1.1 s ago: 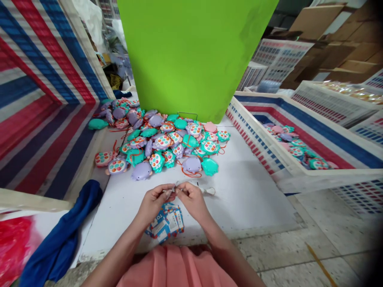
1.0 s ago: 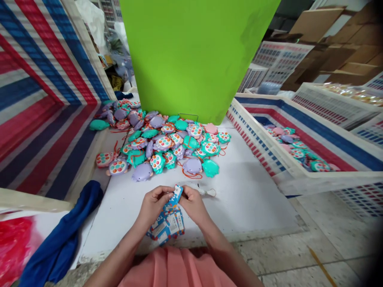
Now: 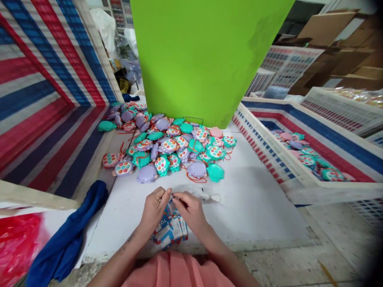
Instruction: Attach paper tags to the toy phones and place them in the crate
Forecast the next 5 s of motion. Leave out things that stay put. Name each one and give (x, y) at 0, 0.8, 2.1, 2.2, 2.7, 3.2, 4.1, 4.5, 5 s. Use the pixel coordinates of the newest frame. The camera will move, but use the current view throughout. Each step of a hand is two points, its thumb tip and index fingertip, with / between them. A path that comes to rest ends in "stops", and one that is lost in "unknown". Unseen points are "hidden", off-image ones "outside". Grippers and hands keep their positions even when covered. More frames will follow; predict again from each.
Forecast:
blue and white paper tag: (172, 204) (177, 208) (181, 211) (181, 211) (178, 204) hidden hidden (176, 202) (176, 203)
purple toy phone: (147, 174) (148, 172) (175, 197) (174, 197) (173, 198) (179, 191) (177, 191) stops
left hand: (170, 190)/(165, 204) (147, 175)/(149, 175) (178, 187)/(178, 191) (180, 191)/(180, 194) (180, 190)/(179, 192) (183, 202)/(188, 202) (176, 193)/(177, 191) stops
right hand: (175, 200)/(171, 197) (176, 199)/(177, 201) (180, 201)/(181, 204) (179, 200)/(181, 204) (178, 193)/(177, 192) (181, 190)/(180, 191) (182, 191)/(180, 191) (180, 194)/(177, 194) (181, 194)/(177, 196)

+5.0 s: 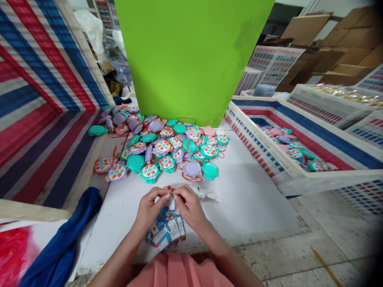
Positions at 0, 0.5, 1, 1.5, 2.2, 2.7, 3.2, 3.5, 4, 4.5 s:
blue and white paper tag: (172, 204) (172, 204) (171, 202) (285, 140) hidden hidden hidden hidden hidden hidden
purple toy phone: (169, 192) (169, 191) (168, 194) (284, 131) hidden hidden hidden hidden hidden hidden
bundle of white plastic fasteners: (205, 195) (205, 195) (205, 195) (205, 195) (190, 196) (184, 197) (192, 194) (206, 192) hidden hidden
left hand: (169, 196)/(171, 194) (171, 198)/(169, 198) (170, 196)/(169, 192) (170, 197)/(171, 192) (175, 199)/(177, 194) (177, 198)/(179, 197) (168, 190)/(169, 191) (171, 193)/(172, 193) (166, 202)/(167, 202) (158, 222)/(160, 215)
right hand: (176, 195)/(173, 197) (177, 198)/(173, 200) (180, 192)/(177, 195) (300, 140)/(298, 135) (190, 199)/(186, 193) (186, 200)/(182, 194) (191, 196)/(187, 189) (183, 198)/(181, 188) (194, 190)/(195, 190) (186, 197)/(183, 197)

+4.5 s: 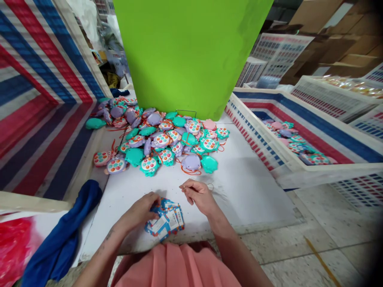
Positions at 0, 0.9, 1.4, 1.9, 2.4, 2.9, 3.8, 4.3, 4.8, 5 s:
blue and white paper tag: (157, 205) (169, 193) (169, 191) (170, 191) (171, 197) (172, 192) (173, 193) (177, 193) (171, 195) (169, 197)
teal toy phone: (149, 166) (149, 166) (149, 166) (149, 166) (149, 166) (149, 166) (149, 166) (149, 163) (160, 172) (165, 178)
left hand: (157, 213)/(159, 207) (168, 188)/(168, 187) (168, 189)/(169, 186) (168, 191)/(171, 187) (170, 192)/(169, 189) (167, 190)/(167, 192) (169, 181)/(170, 180) (158, 169)/(160, 169) (162, 174)/(163, 176) (167, 178)/(166, 180)
right hand: (184, 189)/(182, 189) (180, 193)/(179, 197) (179, 192)/(177, 195) (178, 192)/(176, 194) (173, 192)/(171, 196) (173, 190)/(170, 186) (177, 192)/(174, 193) (181, 192)/(179, 194) (174, 188)/(175, 193) (171, 189)/(172, 192)

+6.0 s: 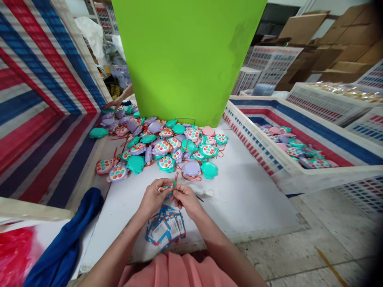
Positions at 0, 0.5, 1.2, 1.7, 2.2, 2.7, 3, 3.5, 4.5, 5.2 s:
bundle of white plastic fasteners: (202, 191) (202, 191) (202, 191) (202, 191) (202, 191) (202, 191) (202, 191) (202, 191) (183, 196) hidden
blue and white paper tag: (170, 203) hidden hidden (168, 198) (168, 199) (167, 201) (166, 201) (230, 158) hidden hidden
teal toy phone: (167, 189) (166, 184) (165, 186) (164, 184) (164, 185) (164, 186) (164, 186) (224, 172) hidden hidden
left hand: (171, 189)/(171, 184) (175, 198)/(176, 197) (169, 191)/(169, 188) (167, 192)/(168, 190) (167, 192)/(169, 190) (168, 194)/(168, 195) (167, 193)/(169, 192) (165, 193)/(168, 190) (176, 199)/(178, 192) (167, 190)/(169, 191)
right hand: (172, 190)/(173, 191) (174, 190)/(175, 191) (174, 191)/(174, 191) (172, 192)/(170, 192) (172, 192)/(169, 193) (172, 194)/(171, 197) (172, 193)/(171, 195) (243, 151)/(242, 152) (188, 199)/(187, 196) (187, 192)/(186, 182)

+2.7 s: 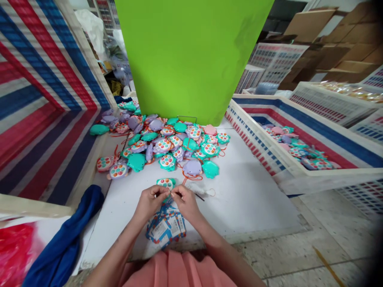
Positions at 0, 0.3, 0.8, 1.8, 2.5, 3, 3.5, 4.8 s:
bundle of white plastic fasteners: (202, 191) (202, 191) (202, 191) (184, 195) hidden hidden hidden (195, 190)
blue and white paper tag: (168, 200) (167, 200) (233, 158) hidden hidden hidden hidden hidden
teal toy phone: (166, 185) (166, 185) (227, 172) hidden hidden hidden hidden hidden
blue and white paper tag: hidden hidden hidden hidden hidden hidden (160, 221) (167, 202)
left hand: (169, 193)/(169, 194) (168, 192)/(170, 191) (166, 192)/(169, 189) (177, 198)/(179, 191) (169, 189)/(170, 190) (161, 197)/(162, 198) (157, 230)/(164, 218) (169, 201)/(168, 197)
right hand: (173, 193)/(172, 196) (173, 192)/(172, 194) (247, 151)/(246, 152) (189, 198)/(188, 195) (188, 192)/(187, 181) (190, 188)/(189, 188) (191, 189)/(187, 185) (177, 204)/(175, 207)

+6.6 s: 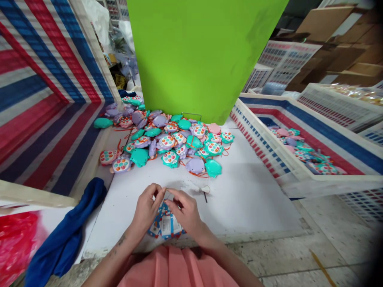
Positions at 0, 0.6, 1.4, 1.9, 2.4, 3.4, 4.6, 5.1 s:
blue and white paper tag: (167, 199) (167, 207) (168, 206) (167, 207) (169, 208) (170, 211) (169, 204) (171, 204)
purple toy phone: (121, 165) (121, 165) (152, 184) (150, 183) (153, 187) (151, 188) (166, 184) (167, 186)
left hand: (163, 191)/(161, 196) (157, 181)/(155, 178) (152, 187)/(149, 174) (147, 184)/(148, 174) (149, 188)/(147, 173) (145, 192)/(145, 178) (158, 182)/(151, 169) (164, 179)/(164, 179)
right hand: (169, 201)/(167, 191) (171, 197)/(170, 200) (170, 198)/(170, 201) (169, 199)/(170, 202) (169, 199)/(170, 201) (167, 203)/(171, 205) (168, 183)/(170, 187) (171, 181)/(173, 180)

